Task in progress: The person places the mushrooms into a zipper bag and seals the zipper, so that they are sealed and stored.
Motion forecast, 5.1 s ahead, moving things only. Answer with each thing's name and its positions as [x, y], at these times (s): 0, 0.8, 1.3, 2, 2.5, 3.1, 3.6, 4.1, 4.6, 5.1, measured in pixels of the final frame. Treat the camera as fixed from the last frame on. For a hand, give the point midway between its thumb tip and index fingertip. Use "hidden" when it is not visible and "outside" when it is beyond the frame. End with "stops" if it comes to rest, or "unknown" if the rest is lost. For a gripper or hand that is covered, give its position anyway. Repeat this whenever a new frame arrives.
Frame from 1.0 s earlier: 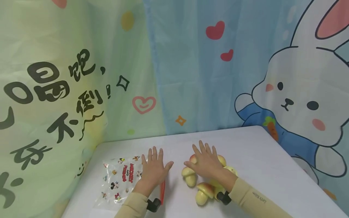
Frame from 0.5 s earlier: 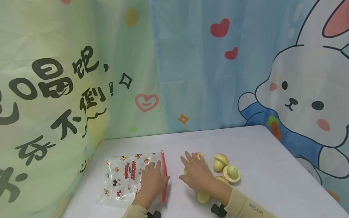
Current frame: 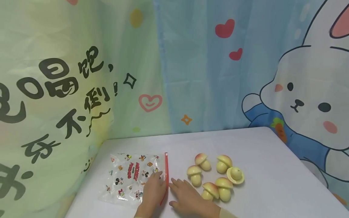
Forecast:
yellow toy mushroom with pink cap: [209, 191] [209, 191] [209, 191] [209, 191] [209, 191] [207, 193] [202, 196] [195, 196] [178, 186] [166, 186]
left hand: [168, 174] [163, 176] [153, 172] [160, 171] [164, 172] [163, 173] [160, 173] [161, 172] [164, 173] [164, 175]
right hand: [174, 191] [172, 196] [173, 196] [173, 193] [185, 180] [209, 187] [206, 192] [200, 192] [184, 183] [171, 183]

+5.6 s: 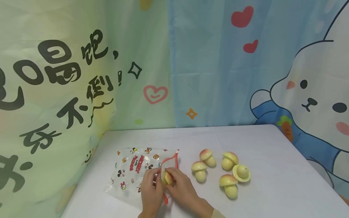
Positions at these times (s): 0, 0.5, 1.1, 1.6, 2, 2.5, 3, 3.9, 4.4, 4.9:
yellow toy mushroom with pink cap: [167, 177] [166, 179] [140, 191] stops
yellow toy mushroom with pink cap: [200, 171] [200, 171] [200, 171] [199, 170] [197, 172] [195, 172] [182, 177] [168, 182] [166, 180] [165, 180]
right hand: [170, 176] [171, 178] [192, 169] [203, 166] [200, 169] [198, 170] [185, 174] [171, 178] [170, 178] [183, 174]

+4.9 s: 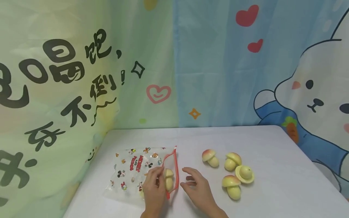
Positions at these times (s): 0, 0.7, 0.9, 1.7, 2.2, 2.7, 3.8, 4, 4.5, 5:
yellow toy mushroom with pink cap: [232, 187] [230, 186] [231, 186] [220, 184] [199, 182] [181, 180] [172, 178] [171, 180] [169, 184] [170, 184]
right hand: [185, 174] [236, 175] [236, 180] [224, 182] [204, 180] [187, 177] [177, 174] [175, 175] [178, 176] [212, 165]

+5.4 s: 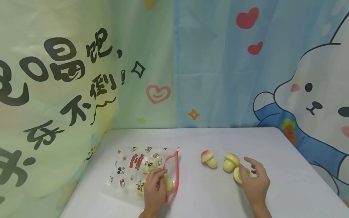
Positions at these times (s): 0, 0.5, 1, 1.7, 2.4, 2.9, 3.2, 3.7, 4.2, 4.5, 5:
yellow toy mushroom with pink cap: [241, 175] [243, 174] [244, 175] [239, 174] [202, 176] [179, 175] [175, 176] [172, 178] stops
right hand: [244, 161] [244, 168] [249, 169] [245, 167] [206, 170] [184, 171] [181, 172] [177, 176] [178, 178] [179, 177] [214, 160]

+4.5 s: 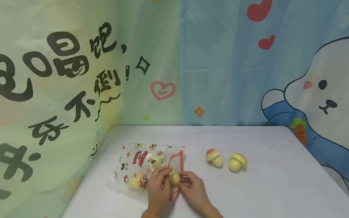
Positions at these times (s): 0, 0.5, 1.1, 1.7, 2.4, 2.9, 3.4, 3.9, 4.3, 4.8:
yellow toy mushroom with pink cap: [237, 162] [237, 162] [237, 162] [236, 163] [236, 159] [208, 164] [188, 174] [181, 176] [176, 178] [173, 176]
right hand: [183, 176] [219, 159] [241, 155] [236, 158] [236, 156] [208, 163] [191, 172] [186, 175] [181, 177] [180, 179]

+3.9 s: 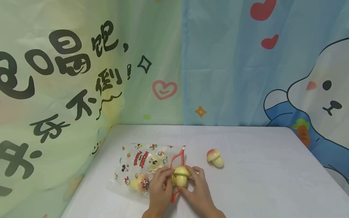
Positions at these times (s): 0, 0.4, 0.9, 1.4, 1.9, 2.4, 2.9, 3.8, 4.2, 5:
yellow toy mushroom with pink cap: [182, 176] [176, 178] [174, 176] [174, 177] [174, 177] [174, 177] [174, 177] [174, 177] hidden hidden
yellow toy mushroom with pink cap: [215, 158] [215, 158] [215, 158] [215, 158] [215, 158] [214, 157] [212, 161] [185, 176] [179, 179] [175, 178]
right hand: [187, 175] [182, 177] [180, 179] [204, 165] [222, 154] [219, 153] [218, 157] [191, 173] [184, 176] [180, 173]

